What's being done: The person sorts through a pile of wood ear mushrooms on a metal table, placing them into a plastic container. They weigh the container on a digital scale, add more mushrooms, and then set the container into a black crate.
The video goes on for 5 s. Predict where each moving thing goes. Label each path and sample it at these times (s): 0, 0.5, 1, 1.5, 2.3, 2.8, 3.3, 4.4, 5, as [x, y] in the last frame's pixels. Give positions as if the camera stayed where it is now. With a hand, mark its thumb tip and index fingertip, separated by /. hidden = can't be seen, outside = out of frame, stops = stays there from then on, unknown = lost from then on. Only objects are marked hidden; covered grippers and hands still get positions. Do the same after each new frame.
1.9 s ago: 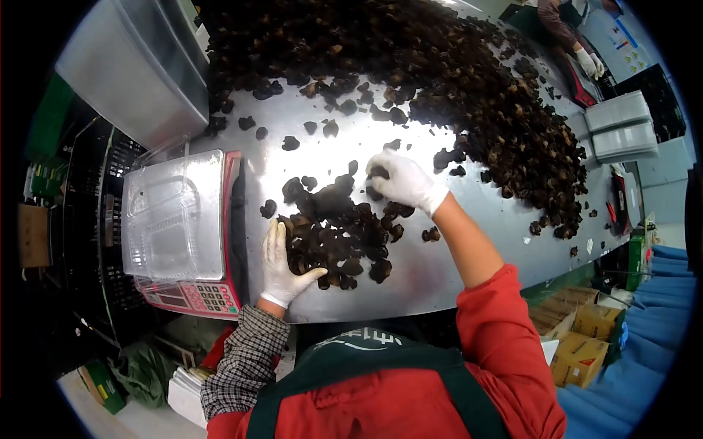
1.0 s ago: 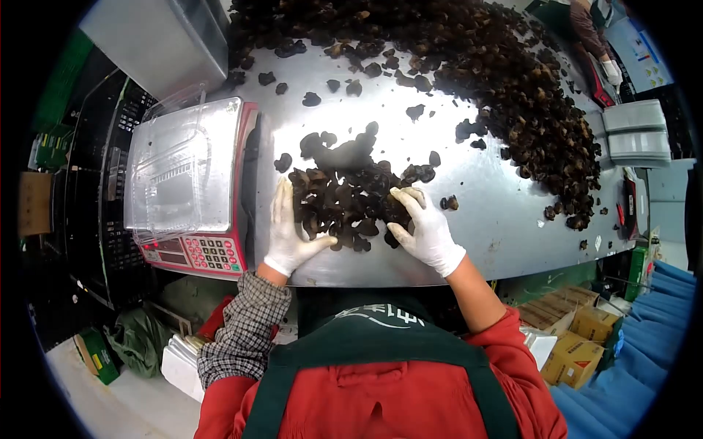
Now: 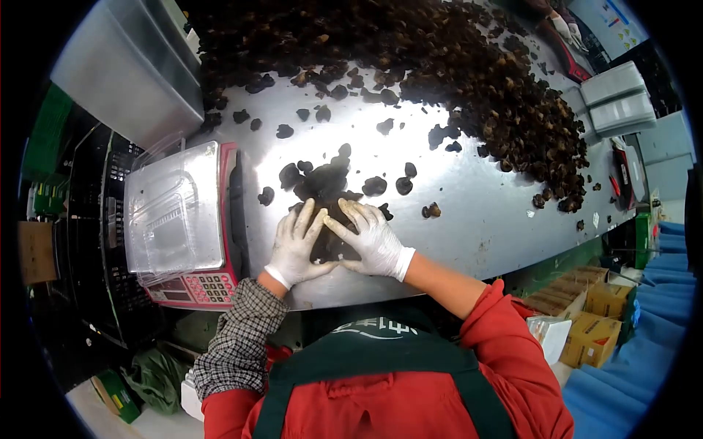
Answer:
clear plastic clamshell container: [159, 217] [159, 217] [159, 217] [159, 217] [159, 217] [159, 217] [159, 217] [166, 237] [106, 255]
large handful of wood ear mushrooms: [328, 233] [313, 186] [115, 219] [147, 245] [127, 268] [147, 252] [146, 248] [160, 238] [103, 263]
left hand: [332, 263]/[324, 212] [316, 206]/[317, 187] [122, 229]/[123, 207] [159, 253]/[127, 213] [87, 261]/[76, 242] [163, 267]/[135, 224] [99, 268]/[95, 253] [142, 280]/[144, 273] [104, 307]/[97, 296]
right hand: [344, 263]/[328, 219] [319, 205]/[313, 185] [123, 223]/[118, 196] [154, 230]/[141, 209] [211, 221]/[201, 197] [150, 234]/[145, 221] [226, 188]/[239, 167] [199, 261]/[201, 239] [143, 285]/[144, 278]

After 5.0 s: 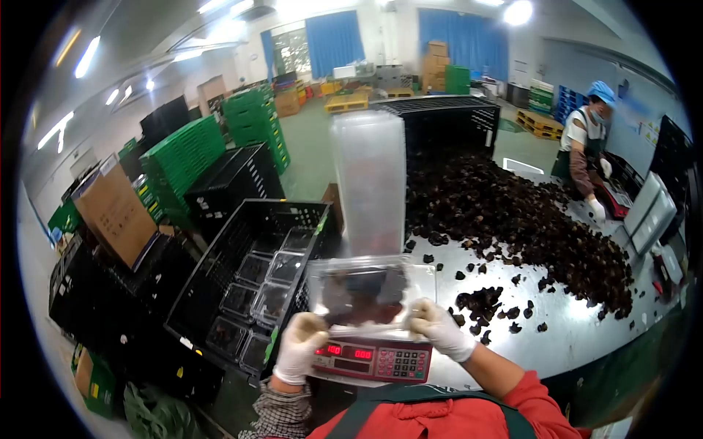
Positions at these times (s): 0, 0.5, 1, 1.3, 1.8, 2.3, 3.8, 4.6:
handful of wood ear mushrooms: [480, 305] [480, 305] [480, 305] [480, 305] [480, 305] [480, 305] [495, 339] [500, 337]
left hand: [324, 331]/[317, 319] [210, 302]/[213, 305] unknown
right hand: [408, 323]/[408, 320] [465, 319]/[460, 313] unknown

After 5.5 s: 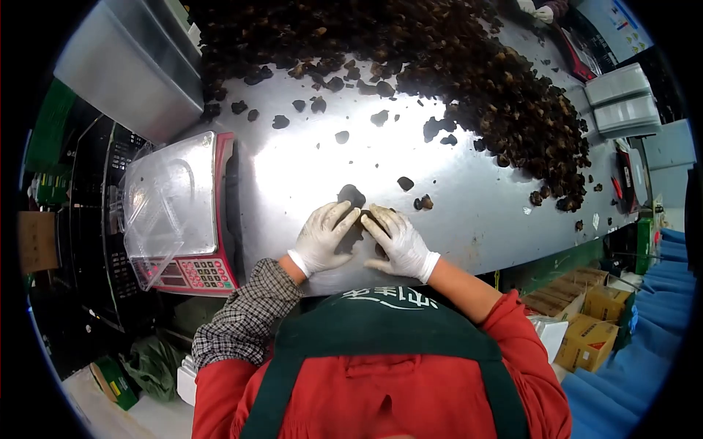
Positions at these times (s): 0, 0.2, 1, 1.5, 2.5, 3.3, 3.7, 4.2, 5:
handful of wood ear mushrooms: [354, 225] [359, 208] [126, 229] [162, 226] stops
small handful of wood ear mushrooms: hidden hidden hidden hidden hidden hidden [434, 122] [433, 144] [394, 202]
left hand: [350, 249]/[358, 209] [354, 224]/[358, 193] [130, 235]/[124, 217] [140, 241]/[123, 206] [399, 218]/[402, 207] [341, 135]/[337, 132] [434, 125]/[432, 116] [434, 132]/[447, 135] [393, 182]/[406, 189]
right hand: [369, 259]/[363, 215] [371, 222]/[363, 185] [128, 238]/[121, 211] [256, 183]/[257, 155] [443, 209]/[444, 199] [445, 155]/[443, 150] [455, 132]/[450, 120] [459, 150]/[458, 135] [471, 200]/[476, 183]

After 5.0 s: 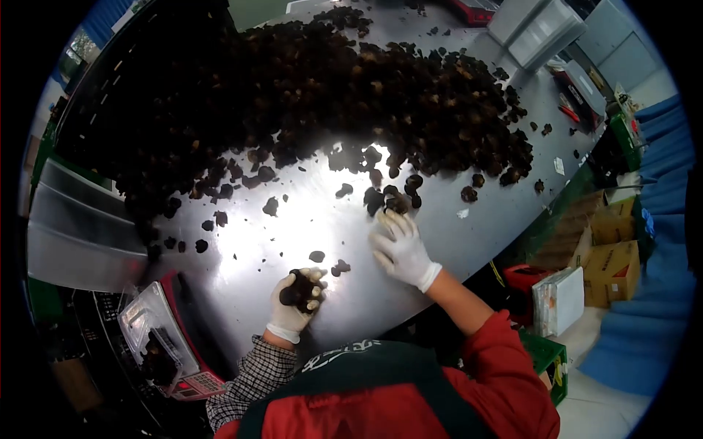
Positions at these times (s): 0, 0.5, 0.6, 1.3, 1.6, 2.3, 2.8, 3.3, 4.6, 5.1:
clear plastic clamshell container: [156, 349] [156, 349] [156, 349] [156, 349] [156, 349] [163, 348] [157, 354] [152, 364] stops
handful of wood ear mushrooms: [158, 359] [158, 359] [158, 359] [158, 359] [158, 359] [158, 359] [158, 368] [155, 374] [157, 365] [157, 365]
small handful of wood ear mushrooms: [299, 291] [286, 322] [283, 329] [266, 351] [197, 397] hidden hidden hidden hidden hidden
small handful of wood ear mushrooms: [391, 200] [384, 201] [382, 198] [377, 228] [247, 313] [151, 360] hidden hidden hidden hidden
wood ear mushroom piece: hidden hidden hidden hidden hidden hidden [140, 364] [140, 364] [129, 351] [133, 323]
left hand: [290, 274]/[305, 274] [278, 305]/[293, 304] [273, 313]/[288, 312] [256, 337]/[269, 335] [179, 386]/[185, 381] [127, 348]/[130, 342] [123, 356]/[126, 349] [109, 390]/[109, 381] [120, 367]/[97, 347] [124, 391]/[115, 381]
right hand: [381, 247]/[377, 230] [374, 230]/[388, 184] [369, 223]/[378, 185] [391, 214]/[370, 215] [243, 294]/[228, 301] [151, 359]/[144, 352] [151, 350]/[149, 343] [147, 347]/[141, 331] [126, 345]/[128, 340] [133, 315]/[134, 311]

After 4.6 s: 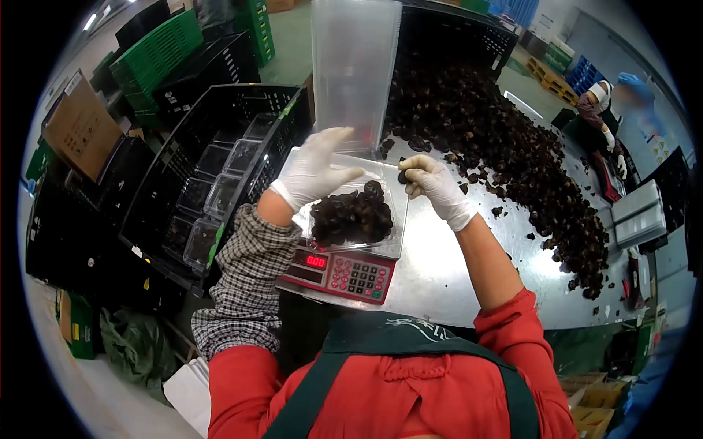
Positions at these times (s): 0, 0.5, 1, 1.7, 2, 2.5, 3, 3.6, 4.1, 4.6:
clear plastic clamshell container: [354, 212] [354, 212] [354, 212] [352, 214] [359, 215] [338, 192] [321, 176] [211, 103] [228, 128] hidden
handful of wood ear mushrooms: [351, 217] [351, 217] [351, 217] [351, 213] [361, 213] [336, 191] [320, 182] [212, 101] [228, 128] hidden
left hand: [358, 171]/[351, 128] [281, 191]/[273, 171] [259, 222]/[258, 214] [309, 234]/[317, 236] [318, 242]/[317, 239] [287, 230]/[281, 217] [262, 210]/[257, 203] [221, 113]/[226, 117] [228, 133]/[220, 141] [285, 28]/[278, 12]
right hand: [401, 170]/[397, 170] [410, 165]/[411, 165] [419, 154]/[416, 159] [391, 232]/[381, 222] [401, 236]/[400, 227] [383, 229]/[389, 223] [374, 221]/[378, 216] [396, 175]/[398, 159] [437, 266]/[437, 272] [435, 265]/[437, 268]

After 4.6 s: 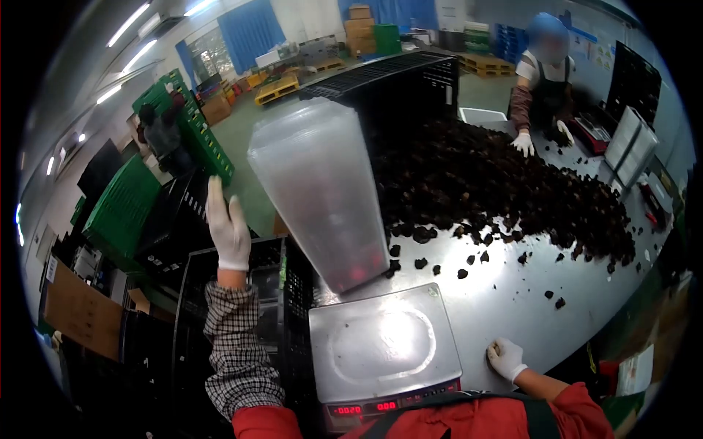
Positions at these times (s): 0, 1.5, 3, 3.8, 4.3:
left hand: [236, 201]/[217, 182] [506, 354]/[505, 336] [511, 240]/[507, 237] [493, 232]/[487, 223] [468, 222]/[462, 214]
right hand: [491, 349]/[493, 349] [565, 290]/[562, 287] [546, 206]/[545, 197] [506, 246]/[502, 227] [508, 245]/[501, 230]

